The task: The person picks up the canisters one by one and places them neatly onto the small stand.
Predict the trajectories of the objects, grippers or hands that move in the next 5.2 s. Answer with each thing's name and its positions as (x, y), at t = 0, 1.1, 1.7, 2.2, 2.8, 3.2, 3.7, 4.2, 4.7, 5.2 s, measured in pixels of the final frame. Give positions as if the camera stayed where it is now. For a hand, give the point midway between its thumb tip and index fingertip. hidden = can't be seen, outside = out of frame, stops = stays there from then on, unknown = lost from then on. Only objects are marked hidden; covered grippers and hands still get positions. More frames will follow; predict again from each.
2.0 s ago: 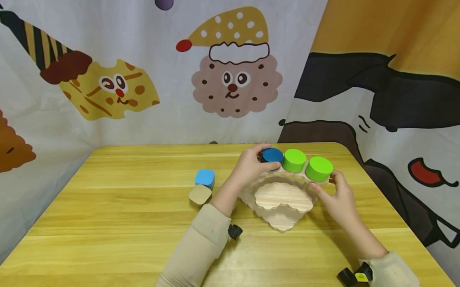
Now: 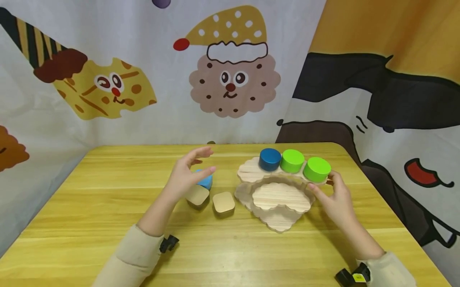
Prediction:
light blue square canister: (205, 181) (205, 181) (205, 181) (205, 181) (203, 179) (201, 176) (199, 171) (202, 166) (208, 163) (219, 163)
left hand: (215, 157) (193, 173) (198, 177) (199, 177) (200, 176) (199, 174) (197, 169) (199, 164) (206, 162) (217, 161)

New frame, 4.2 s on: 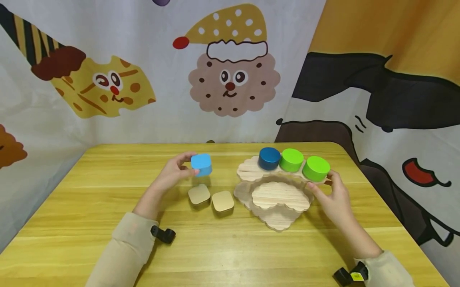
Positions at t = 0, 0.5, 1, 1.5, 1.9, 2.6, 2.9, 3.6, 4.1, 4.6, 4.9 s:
light blue square canister: (201, 165) (207, 163) (219, 163) (233, 158) (244, 159) (249, 163) stops
left hand: (199, 163) (205, 161) (216, 161) (231, 157) (242, 157) (248, 162) (249, 163) (246, 162) (226, 162) (210, 173) (202, 182)

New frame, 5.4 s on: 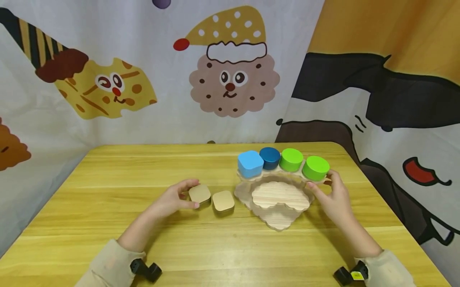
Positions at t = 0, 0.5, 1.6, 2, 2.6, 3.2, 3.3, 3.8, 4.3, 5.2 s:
gold square canister: (200, 196) (200, 196) (202, 190) (209, 191) (234, 198) (261, 199) (267, 199) (285, 196) (295, 196) (296, 192)
left hand: (200, 193) (200, 195) (202, 188) (210, 189) (234, 196) (262, 197) (267, 197) (287, 195) (297, 194) (298, 191)

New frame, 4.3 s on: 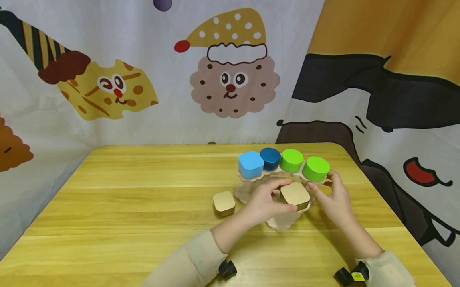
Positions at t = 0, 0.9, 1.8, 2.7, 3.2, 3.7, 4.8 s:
left hand: (297, 194) (298, 191) (300, 193) (295, 197) (268, 201) (239, 195) (222, 198)

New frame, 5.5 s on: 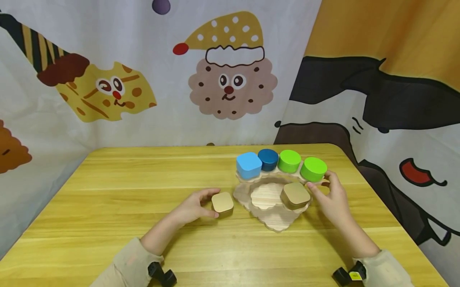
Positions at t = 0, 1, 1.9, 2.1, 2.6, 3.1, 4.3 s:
gold square canister: (222, 204) (222, 204) (234, 206) (238, 206) (253, 204) (262, 201) (266, 196)
left hand: (221, 203) (223, 203) (235, 205) (239, 206) (253, 204) (264, 200) (269, 193)

